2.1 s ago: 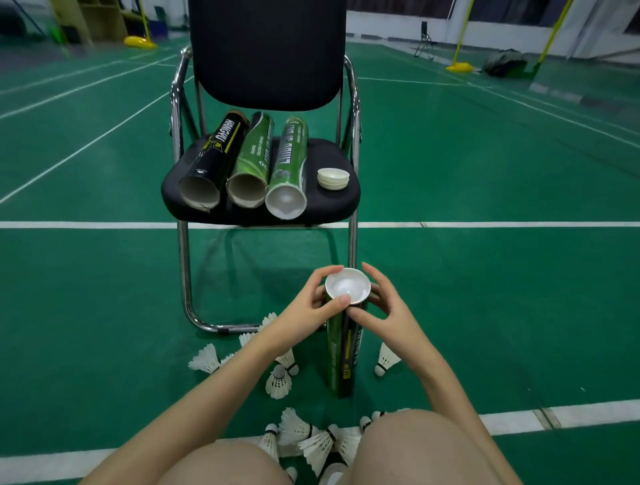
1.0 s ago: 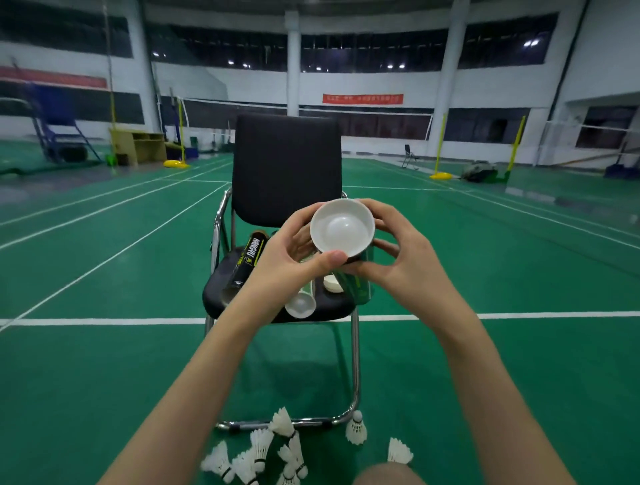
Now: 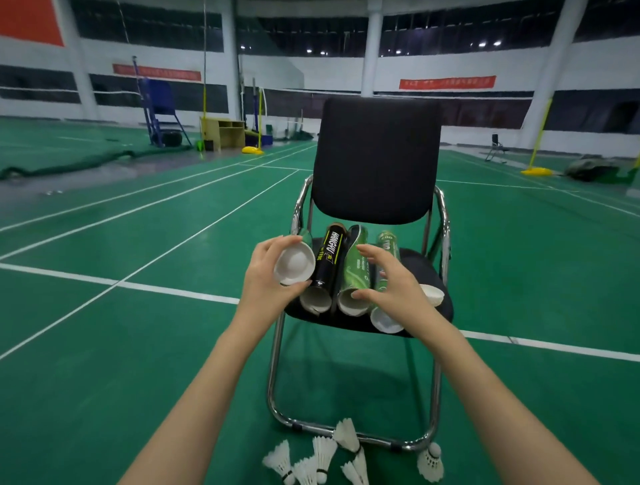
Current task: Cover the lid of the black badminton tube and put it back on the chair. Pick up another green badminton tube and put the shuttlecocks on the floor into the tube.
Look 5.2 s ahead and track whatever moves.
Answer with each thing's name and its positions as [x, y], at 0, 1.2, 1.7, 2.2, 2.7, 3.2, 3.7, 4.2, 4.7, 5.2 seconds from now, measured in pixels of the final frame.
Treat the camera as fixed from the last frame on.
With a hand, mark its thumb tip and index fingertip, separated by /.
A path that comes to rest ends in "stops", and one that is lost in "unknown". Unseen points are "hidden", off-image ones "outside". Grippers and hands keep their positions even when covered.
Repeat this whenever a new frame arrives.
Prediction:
open green and dark gray tube: [354, 270] [353, 264] [380, 261] [381, 224] [313, 370] [313, 430] [284, 466] [274, 481] [269, 484] outside
white feather shuttlecock: [355, 470] [355, 470] [355, 470] [355, 470] [355, 470] [355, 470] [355, 470] [355, 470] [355, 470] outside
left hand: [308, 281]/[302, 241] [328, 313]/[313, 270] [389, 291]/[378, 251] [433, 265]/[423, 206] [397, 400]/[415, 325] [353, 457]/[365, 392] outside/[335, 428] outside/[329, 442] outside/[325, 450] outside/[326, 456]
right hand: [352, 293]/[355, 246] [365, 274]/[357, 264] [406, 272]/[391, 245] [466, 244]/[452, 201] [420, 362]/[410, 332] [393, 423]/[386, 398] [363, 459]/[363, 431] [365, 465]/[366, 446] [363, 479]/[360, 460] outside

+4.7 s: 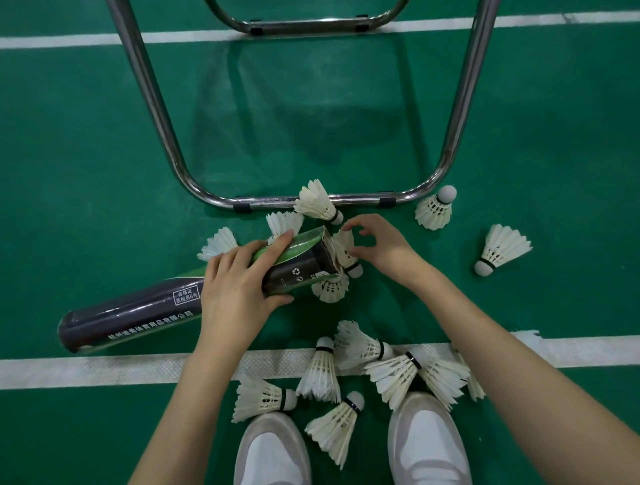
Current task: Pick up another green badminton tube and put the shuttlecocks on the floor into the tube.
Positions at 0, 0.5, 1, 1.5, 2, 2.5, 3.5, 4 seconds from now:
open green and dark gray tube: [200, 295] [201, 300] [208, 310] [213, 310] [220, 312] [220, 315] [180, 323] [185, 328]
white feather shuttlecock: [345, 252] [365, 271] [354, 261] [355, 292] hidden hidden hidden hidden
white feather shuttlecock: [331, 287] [331, 287] [331, 287] [331, 287] [331, 287] [331, 287] [331, 272] [373, 287]
left hand: [289, 299]/[283, 231] [284, 307]/[284, 240] [291, 314]/[293, 248] [297, 317]/[299, 247] [280, 329]/[275, 264] [282, 334]/[276, 269] [246, 333]/[237, 271] [253, 339]/[244, 277]
right hand: [346, 249]/[341, 229] [369, 264]/[369, 261] [355, 263]/[355, 262] [320, 293]/[335, 276] [330, 295]/[331, 280] [328, 302]/[318, 279] [330, 275]/[331, 256] [368, 296]/[369, 272]

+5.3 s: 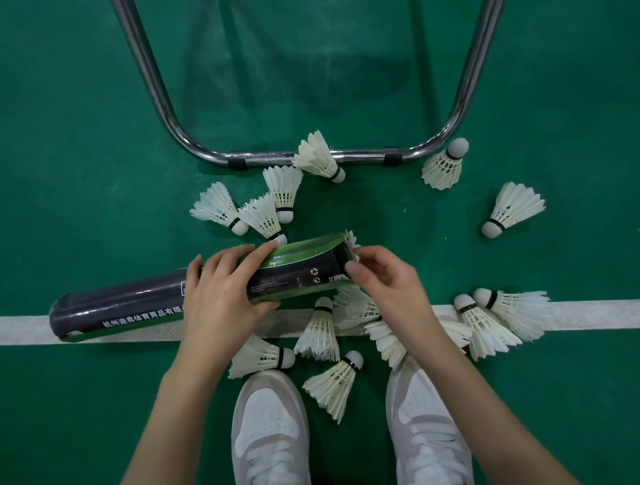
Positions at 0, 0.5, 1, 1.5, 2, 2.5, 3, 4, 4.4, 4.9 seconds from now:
open green and dark gray tube: [200, 293] [208, 294] [213, 292] [211, 292] [190, 294] [187, 297] [199, 299] [213, 298] [218, 295] [222, 296]
white feather shuttlecock: [354, 306] [354, 306] [354, 306] [354, 306] [357, 307] [371, 283] [394, 259] [371, 275] hidden hidden
left hand: [275, 306]/[270, 240] [278, 310]/[275, 243] [282, 310]/[278, 243] [282, 310]/[277, 245] [268, 308]/[258, 242] [264, 311]/[255, 246] [273, 314]/[267, 250] [284, 313]/[278, 247] [287, 311]/[283, 246] [293, 312]/[287, 246]
right hand: [343, 264]/[345, 254] [330, 285]/[332, 259] [334, 284]/[329, 256] [353, 289]/[349, 260] [355, 316]/[344, 281] [373, 285]/[379, 274] [401, 252]/[405, 257] [333, 286]/[357, 256] [338, 283]/[339, 255] [343, 287]/[337, 258]

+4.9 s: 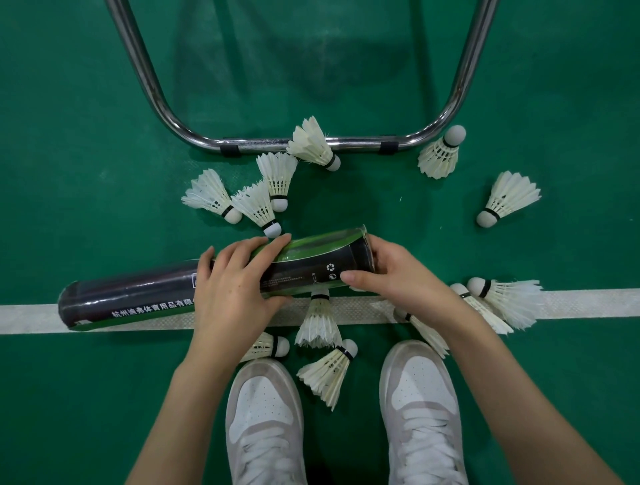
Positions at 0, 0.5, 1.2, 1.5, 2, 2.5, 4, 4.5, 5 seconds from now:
open green and dark gray tube: [215, 283] [198, 285] [200, 289] [205, 287] [211, 285] [211, 286] [243, 269] [262, 262] [263, 262]
white feather shuttlecock: hidden [383, 265] [383, 256] [380, 236] [366, 250] hidden hidden hidden hidden
white feather shuttlecock: [509, 197] [509, 197] [509, 197] [509, 197] [509, 197] [509, 197] [509, 197] [507, 198] [478, 215]
left hand: [287, 300]/[281, 233] [272, 301]/[266, 234] [275, 305]/[270, 242] [278, 305]/[273, 240] [282, 301]/[277, 237] [284, 304]/[278, 238] [317, 285]/[307, 217] [335, 277]/[328, 210] [337, 278]/[329, 210]
right hand: [337, 274]/[331, 245] [379, 268]/[364, 247] [388, 249]/[394, 251] [395, 230]/[397, 233] [338, 276]/[358, 261] [339, 274]/[332, 255] [420, 235]/[422, 216] [490, 198]/[517, 162] [475, 216]/[487, 200]

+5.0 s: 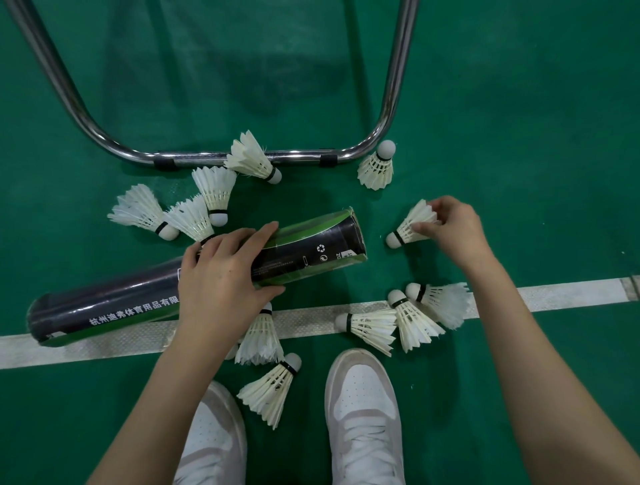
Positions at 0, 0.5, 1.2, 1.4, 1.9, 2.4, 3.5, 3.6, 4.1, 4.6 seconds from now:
open green and dark gray tube: [198, 280] [198, 281] [187, 282] [181, 284] [168, 290] [159, 284] stops
white feather shuttlecock: [413, 224] [370, 222] hidden hidden hidden hidden hidden hidden hidden hidden
white feather shuttlecock: [377, 166] [377, 166] [377, 166] [377, 166] [377, 166] [377, 166] [357, 169] [348, 176] [333, 207] [345, 230]
left hand: [278, 292]/[267, 224] [278, 293]/[267, 225] [267, 295]/[255, 226] [261, 300]/[249, 230] [252, 305]/[237, 237] [245, 293]/[232, 226] stops
right hand: [411, 225]/[422, 209] [370, 227]/[368, 220] [312, 261]/[330, 234] [305, 266]/[305, 244] [296, 275]/[292, 245] [320, 247]/[318, 225] [358, 181]/[359, 163] [358, 184]/[357, 169] [344, 211]/[354, 188] [360, 233]/[370, 210]

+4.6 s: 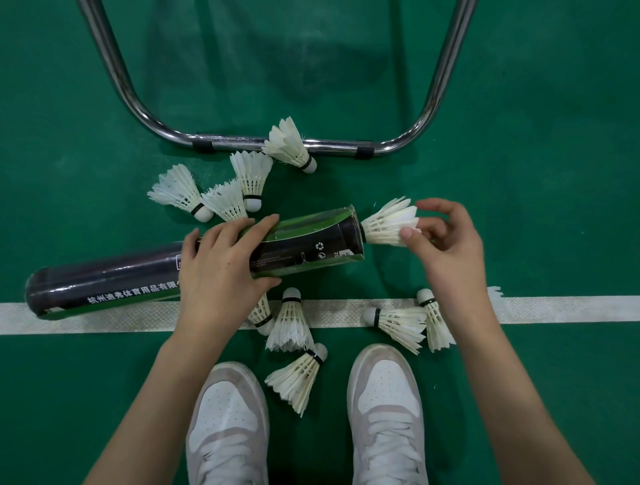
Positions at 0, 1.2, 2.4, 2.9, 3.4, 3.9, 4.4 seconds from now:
open green and dark gray tube: [195, 266] [207, 273] [223, 273] [233, 274] stops
white feather shuttlecock: [494, 295] [494, 295] [494, 295] [479, 306] [481, 265] [436, 260] [427, 270]
left hand: [275, 283]/[268, 215] [289, 292]/[279, 226] [301, 293]/[297, 225] [311, 295]/[310, 229] [313, 302]/[315, 235] stops
right hand: [401, 227]/[415, 205] [337, 262]/[336, 240] [451, 285]/[461, 272] [476, 304]/[495, 297] [477, 267]/[486, 263] [416, 266]/[416, 255] [373, 282]/[396, 254]

